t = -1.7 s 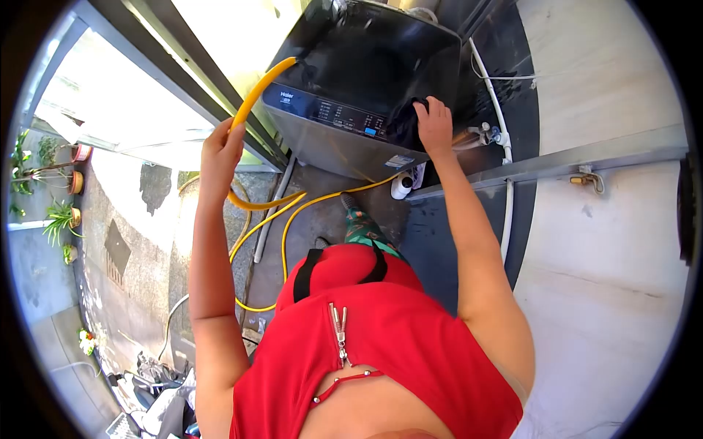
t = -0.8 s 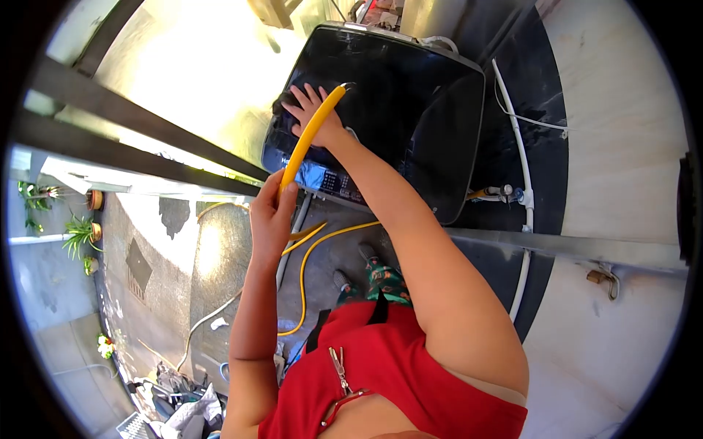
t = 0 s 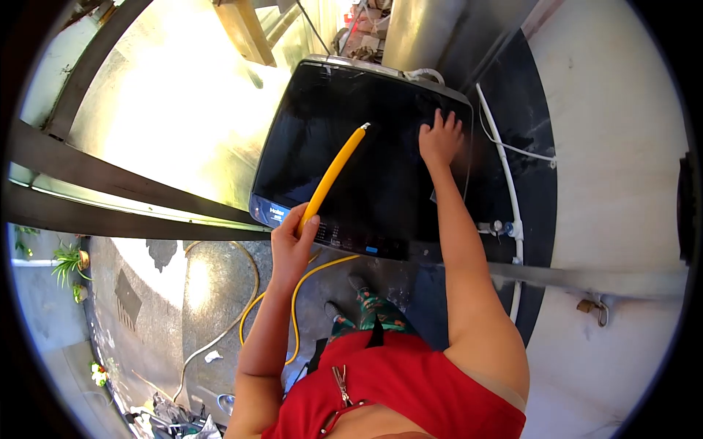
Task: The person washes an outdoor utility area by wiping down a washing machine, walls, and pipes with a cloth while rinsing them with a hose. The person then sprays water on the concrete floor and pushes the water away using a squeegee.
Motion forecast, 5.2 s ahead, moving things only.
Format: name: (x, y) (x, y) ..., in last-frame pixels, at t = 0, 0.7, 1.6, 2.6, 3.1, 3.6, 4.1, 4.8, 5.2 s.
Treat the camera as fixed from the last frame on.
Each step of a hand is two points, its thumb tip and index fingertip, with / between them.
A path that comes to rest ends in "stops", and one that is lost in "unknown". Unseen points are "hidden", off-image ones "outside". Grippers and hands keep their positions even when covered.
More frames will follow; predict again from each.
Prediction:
yellow garden hose: (321, 192) (319, 154) (367, 183) (401, 153) (392, 149) (338, 142) (310, 151) (280, 177) (254, 235)
dark blue cloth: (442, 132) (286, 136) (461, 118) (424, 88) (426, 90) (370, 65) (334, 58) (279, 101) (277, 179)
left hand: (316, 218)/(312, 208) (312, 191)/(309, 182) (359, 197)/(355, 193) (396, 170)/(389, 169) (386, 172)/(381, 172) (331, 176)/(330, 174) (307, 187)/(307, 185) (282, 213)/(283, 210) (257, 263)/(262, 258)
right hand: (427, 127)/(440, 111) (294, 158)/(285, 142) (458, 113)/(465, 104) (426, 81)/(425, 77) (414, 114)/(416, 95) (356, 62)/(363, 60) (332, 58)/(335, 57) (270, 120)/(269, 110) (265, 204)/(253, 186)

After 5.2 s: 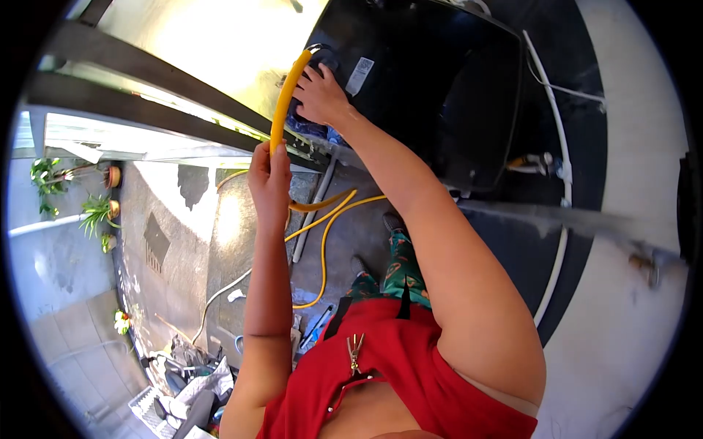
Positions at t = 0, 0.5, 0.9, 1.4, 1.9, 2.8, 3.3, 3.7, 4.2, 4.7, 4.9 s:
yellow garden hose: (280, 114) (279, 184) (362, 169) (455, 121) (466, 115) (441, 154) (281, 201) (243, 223) (240, 205) (257, 216) (258, 232)
dark blue cloth: (313, 79) (464, 154) (406, 147) (515, 117) (513, 60) (496, 168) (352, 157) (279, 109) (315, 23) (288, 156) (316, 152)
left hand: (280, 145)/(287, 143) (273, 217)/(279, 211) (343, 202)/(346, 197) (440, 146)/(438, 143) (458, 135)/(456, 133) (428, 172)/(424, 164) (277, 224)/(279, 215) (243, 240)/(244, 231) (241, 220)/(241, 212) (256, 227)/(257, 216) (258, 244)/(259, 232)
right hand: (298, 105)/(287, 86) (462, 166)/(469, 138) (393, 155)/(401, 124) (505, 120)/(526, 110) (518, 49)/(509, 44) (494, 167)/(509, 154) (360, 170)/(336, 151) (287, 139)/(273, 127) (307, 28)/(314, 15) (288, 149)/(279, 138) (332, 165)/(321, 154)

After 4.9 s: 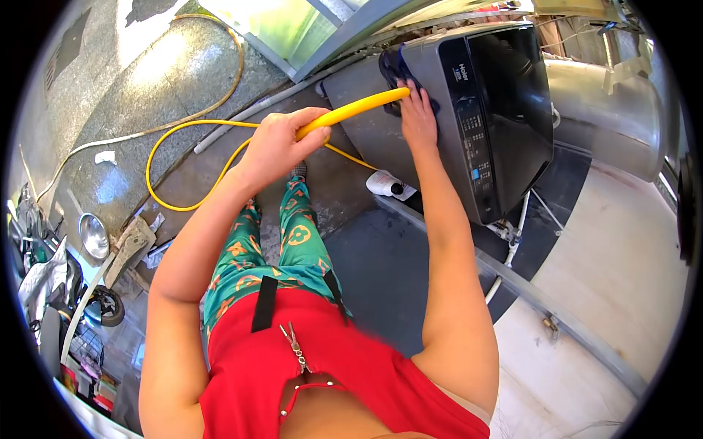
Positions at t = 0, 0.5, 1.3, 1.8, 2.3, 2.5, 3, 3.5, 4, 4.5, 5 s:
yellow garden hose: (335, 116) (318, 155) (307, 121) (306, 104) (303, 101) (304, 100) (309, 107) (331, 119) (333, 121) (340, 129) (345, 138)
dark blue cloth: (402, 85) (424, 104) (357, 120) (343, 78) (352, 136) (362, 115) (331, 103) (406, 153) (370, 113) (387, 156) (430, 185)
left hand: (326, 133)/(325, 114) (310, 169)/(310, 153) (302, 129)/(301, 124) (301, 112)/(301, 108) (298, 108)/(299, 105) (298, 107)/(300, 104) (303, 114)/(303, 111) (320, 126)/(324, 121) (319, 128)/(323, 124) (324, 134)/(329, 130) (332, 141)/(336, 138)
right hand: (406, 109)/(404, 90) (433, 128)/(432, 111) (359, 130)/(358, 120) (337, 84)/(337, 74) (352, 140)/(352, 133) (364, 125)/(365, 119) (331, 108)/(330, 98) (409, 164)/(410, 163) (374, 116)/(378, 108) (389, 163)/(389, 154) (431, 190)/(433, 186)

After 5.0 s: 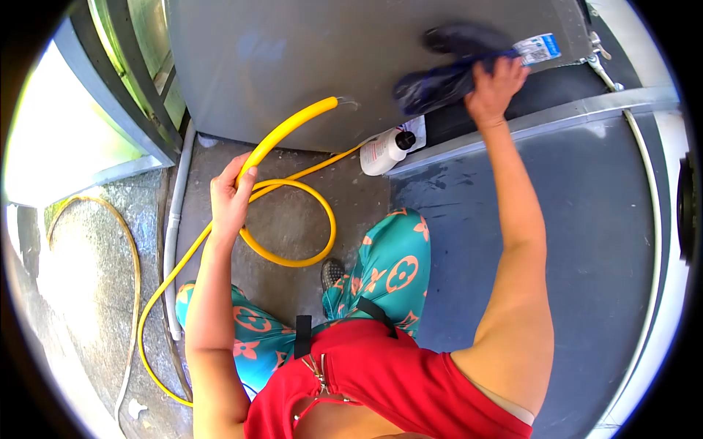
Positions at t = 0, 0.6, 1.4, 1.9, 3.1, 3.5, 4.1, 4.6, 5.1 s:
yellow garden hose: (267, 144) (265, 157) (196, 150) (160, 158) (248, 131) (256, 136) (272, 147) (203, 122) (161, 137)
dark blue cloth: (461, 70) (320, 153) (268, 100) (187, 97) (452, 67) (536, 68) (356, 138) outside (171, 6)
left hand: (252, 171)/(255, 160) (256, 178)/(257, 169) (195, 169)/(197, 166) (164, 174)/(166, 169) (232, 165)/(236, 155) (240, 165)/(245, 157) (257, 174)/(258, 164) (197, 158)/(199, 147) (165, 167)/(169, 159)
right hand: (469, 77)/(468, 67) (333, 156)/(314, 152) (277, 99)/(272, 96) (195, 102)/(185, 88) (471, 78)/(464, 68) (537, 61)/(542, 52) (359, 125)/(348, 121) outside (157, 20)/(163, 1)

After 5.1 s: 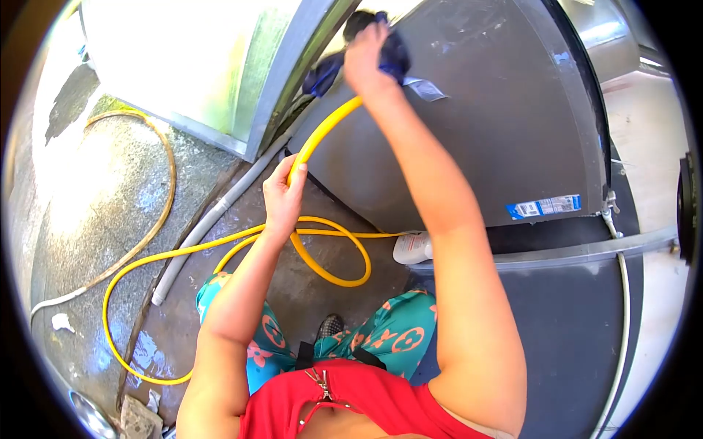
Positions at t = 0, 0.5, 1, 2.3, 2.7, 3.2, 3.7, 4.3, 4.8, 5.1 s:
yellow garden hose: (310, 143) (320, 190) (325, 162) (368, 193) (383, 212) (385, 210) (599, 108) hidden hidden (652, 83)
dark blue cloth: (368, 53) (329, 161) (472, 114) (524, 237) (401, 236) (413, 209) (589, 127) (606, 142) outside (617, 110)
left hand: (302, 166)/(302, 162) (314, 198)/(306, 192) (315, 179)/(313, 173) (351, 206)/(352, 199) (369, 221)/(368, 213) (374, 228)/(371, 216) (622, 154)/(606, 113) unknown
right hand: (354, 54)/(363, 41) (335, 172)/(328, 164) (472, 132)/(475, 118) (532, 223)/(528, 211) (421, 226)/(416, 220) (437, 193)/(429, 180) (586, 101)/(586, 85) (597, 148)/(601, 135) outside (617, 124)/(620, 96)

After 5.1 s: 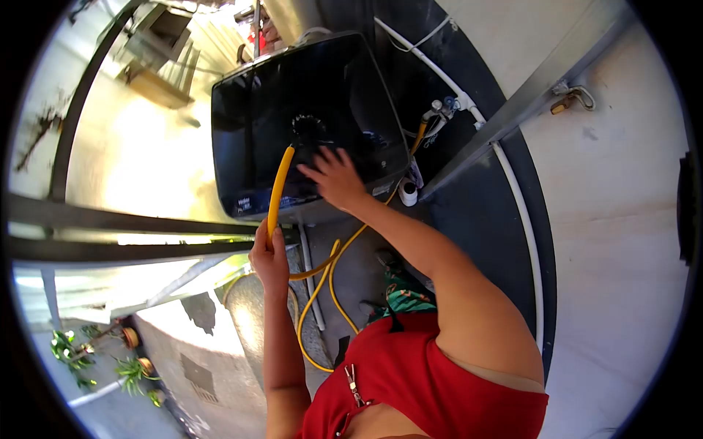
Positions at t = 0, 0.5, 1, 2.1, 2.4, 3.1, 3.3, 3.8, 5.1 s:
yellow garden hose: (277, 195) (344, 112) (342, 115) (339, 113) (341, 109) (340, 106) (323, 128) (268, 226) (407, 261)
dark blue cloth: (316, 162) (375, 72) (364, 62) (378, 85) (400, 146) (342, 52) (342, 72) (285, 166) (476, 159)
left hand: (275, 230)/(267, 219) (349, 132)/(340, 126) (343, 134)/(338, 127) (343, 130)/(338, 125) (345, 128)/(340, 123) (343, 125)/(339, 121) (327, 152)/(325, 146) (274, 252)/(272, 238) (403, 274)/(401, 258)
right hand: (320, 185)/(302, 166) (370, 77)/(379, 57) (364, 45)/(361, 47) (380, 66)/(374, 70) (399, 121)/(391, 127) (327, 62)/(325, 50) (339, 78)/(337, 63) (281, 177)/(272, 172) (473, 170)/(463, 155)

